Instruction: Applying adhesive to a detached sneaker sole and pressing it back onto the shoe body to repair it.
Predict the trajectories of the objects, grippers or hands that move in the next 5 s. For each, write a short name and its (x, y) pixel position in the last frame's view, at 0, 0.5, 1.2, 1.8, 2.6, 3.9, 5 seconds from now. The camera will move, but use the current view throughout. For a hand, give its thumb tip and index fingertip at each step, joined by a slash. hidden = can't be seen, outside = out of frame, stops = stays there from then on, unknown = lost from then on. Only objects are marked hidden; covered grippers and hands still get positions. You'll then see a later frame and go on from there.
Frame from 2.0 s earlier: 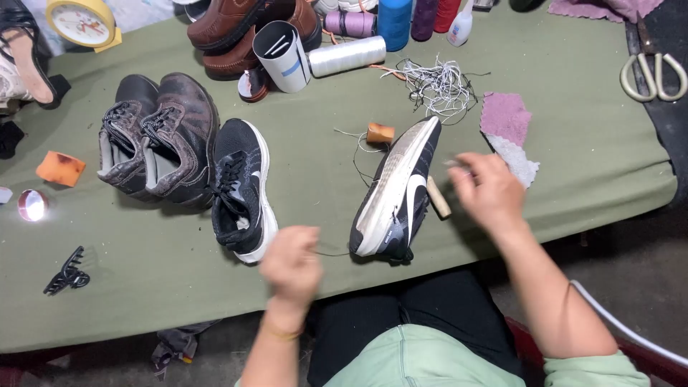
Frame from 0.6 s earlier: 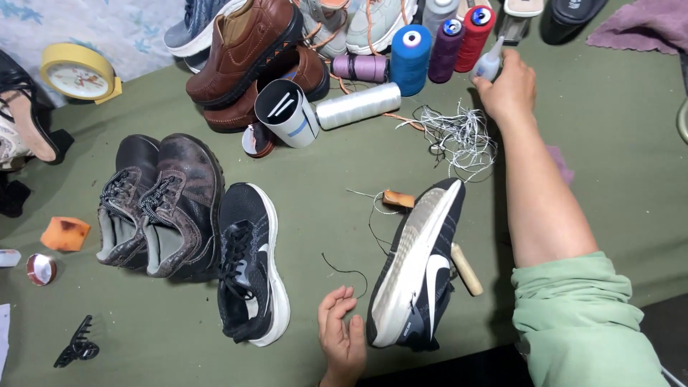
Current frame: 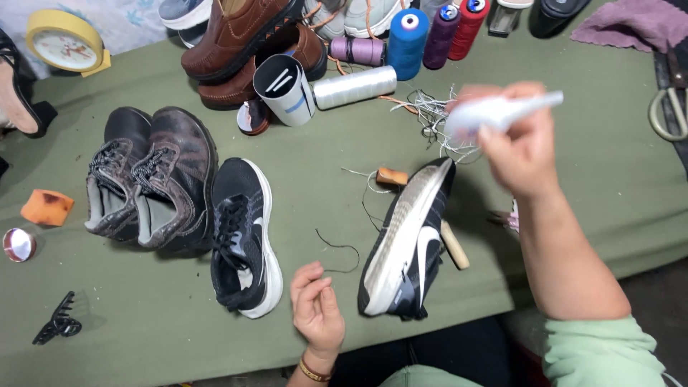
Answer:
small white glue bottle: (492, 114) (404, 369) (403, 331) (403, 327) (392, 337) (399, 337) (447, 283)
small translucent glue cap: (555, 98) (468, 196) (375, 301) (384, 289) (372, 297) (380, 311) (309, 208)
left hand: (324, 290)/(330, 283) (391, 349)/(412, 327) (398, 320)/(392, 287) (384, 313)/(388, 274) (376, 309)/(391, 284) (373, 319)/(385, 269) (316, 212)/(308, 198)
right hand: (482, 131)/(505, 105) (397, 349)/(375, 322) (387, 319)/(384, 293) (390, 317)/(387, 289) (381, 334)/(375, 310) (391, 341)/(387, 314) (433, 279)/(437, 252)

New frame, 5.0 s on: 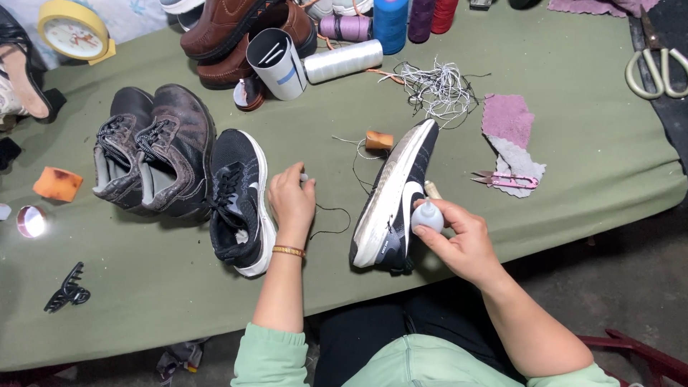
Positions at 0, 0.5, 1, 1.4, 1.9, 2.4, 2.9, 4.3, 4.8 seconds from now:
black Nike sneaker with white sole: (394, 198) (397, 183) (399, 189) (400, 191) (355, 178) (343, 189) (328, 202) (312, 219) (313, 219)
small white glue bottle: (427, 218) (447, 214) (437, 225) (440, 223) (441, 258) (443, 247) (423, 247) stops
left hand: (311, 182)/(303, 168) (413, 255)/(397, 221) (381, 208)/(369, 188) (386, 222)/(369, 191) (388, 243)/(330, 195) (390, 250)/(328, 204) (398, 257)/(322, 216) (377, 250)/(328, 220) (379, 249)/(318, 223)
right hand: (419, 228)/(422, 203) (441, 225)/(440, 198) (435, 239)/(432, 216) (437, 235)/(435, 213) (434, 276)/(428, 245) (435, 262)/(435, 233) (420, 257)/(420, 231) (430, 258)/(426, 237) (432, 254)/(429, 236)

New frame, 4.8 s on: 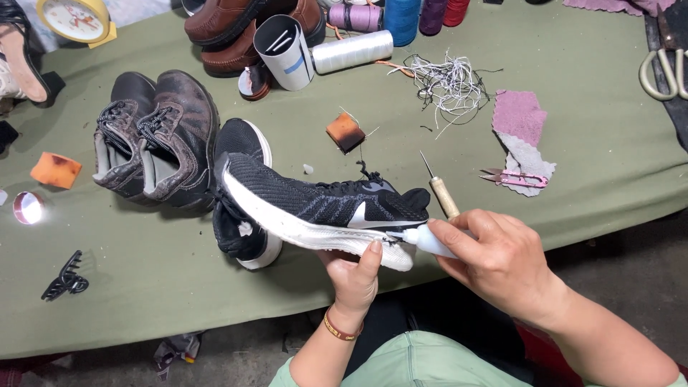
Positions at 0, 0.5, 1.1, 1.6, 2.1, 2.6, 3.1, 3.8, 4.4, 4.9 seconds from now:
black Nike sneaker with white sole: (320, 211) (335, 207) (338, 206) (339, 205) (339, 202) (334, 200) (335, 201) (330, 200) (332, 200) (336, 201)
left hand: (382, 243)/(321, 215) (388, 234)/(324, 213) (391, 234)/(327, 213) (391, 233)/(327, 212) (391, 232)/(327, 212) (388, 229)/(323, 209) (388, 230)/(323, 210) (379, 228)/(319, 209) (382, 229)/(321, 209) (385, 230)/(324, 209)
right hand: (438, 250)/(435, 232) (443, 243)/(434, 223) (443, 242)/(433, 222) (444, 242)/(434, 222) (446, 240)/(436, 222) (447, 242)/(434, 222) (446, 237)/(433, 219) (448, 238)/(431, 223) (449, 234)/(433, 221) (448, 231)/(432, 220)

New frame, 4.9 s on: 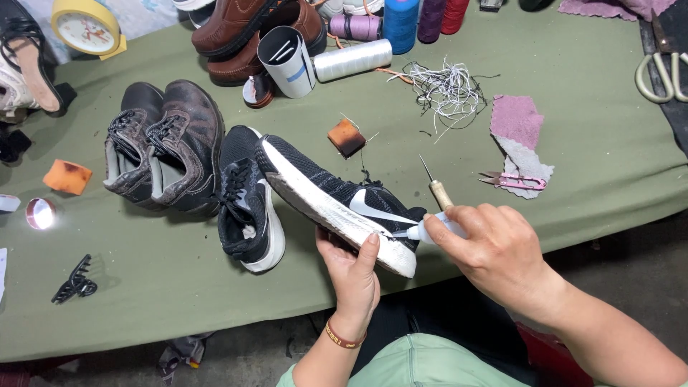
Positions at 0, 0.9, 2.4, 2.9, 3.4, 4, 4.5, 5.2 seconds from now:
small white glue bottle: (430, 230) (430, 227) (433, 238) (433, 237) (432, 234) (432, 239) (432, 240) (470, 194)
left hand: (386, 232)/(326, 212) (393, 238)/(328, 213) (379, 233)/(315, 213) (374, 230)/(316, 210) (376, 230)/(320, 208) (369, 228)/(315, 207) (365, 229)/(314, 211) (347, 228)/(320, 201)
right hand: (447, 233)/(431, 222) (440, 235)/(431, 219) (445, 244)/(432, 228) (449, 245)/(433, 227) (446, 240)/(434, 225) (444, 247)/(433, 232) (437, 249)/(434, 232) (468, 207)/(474, 182)

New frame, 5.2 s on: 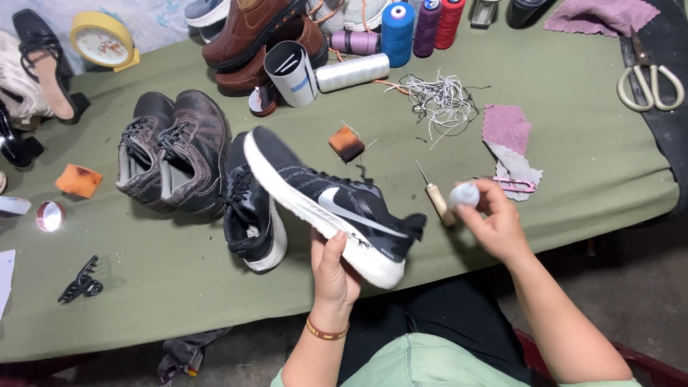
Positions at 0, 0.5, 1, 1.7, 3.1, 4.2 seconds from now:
black Nike sneaker with white sole: (331, 206) (366, 216) (379, 224) (376, 235) (375, 245) (362, 235)
small white glue bottle: (463, 198) (467, 184) (466, 184) (465, 182) (450, 171) (450, 171)
pink thread snips: (513, 185) (513, 185) (513, 185) (513, 185) (488, 180) (446, 288)
left hand: (345, 227)/(320, 204) (362, 254)/(363, 221) (387, 270)/(370, 213) (377, 276)/(365, 229) (372, 272)/(360, 231) (382, 279)/(338, 235)
right hand: (461, 209)/(466, 185) (465, 190)/(476, 181) (462, 187)/(474, 179) (456, 188)/(468, 178) (491, 189)/(496, 174) (436, 282)/(437, 279)

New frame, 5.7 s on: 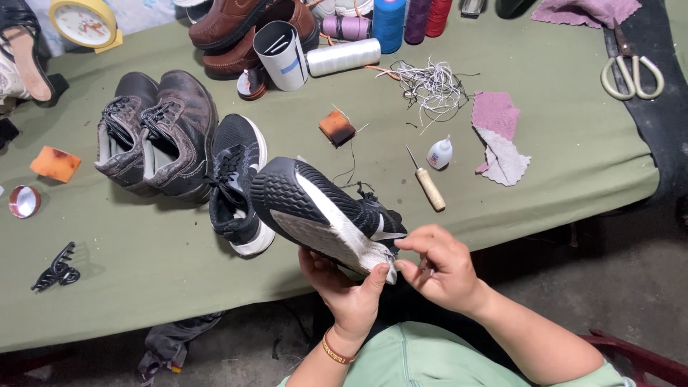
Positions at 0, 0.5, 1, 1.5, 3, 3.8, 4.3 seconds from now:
black Nike sneaker with white sole: (325, 218) (330, 226) (330, 221) (332, 221) (340, 232) (349, 210) (333, 212)
pink thread snips: (406, 258) (405, 268) (409, 266) (413, 268) (412, 282) (420, 261) (426, 258)
left hand: (381, 269)/(308, 245) (386, 274)/(312, 252) (383, 276)/(314, 240) (386, 279)/(315, 241) (393, 282)/(312, 259) (391, 270)/(325, 230) (377, 260)/(317, 225)
right hand: (400, 264)/(399, 245) (400, 260)/(401, 255) (407, 264)/(406, 265) (412, 265)/(410, 266) (401, 268)/(412, 268) (419, 261)/(427, 266) (420, 265)/(424, 244)

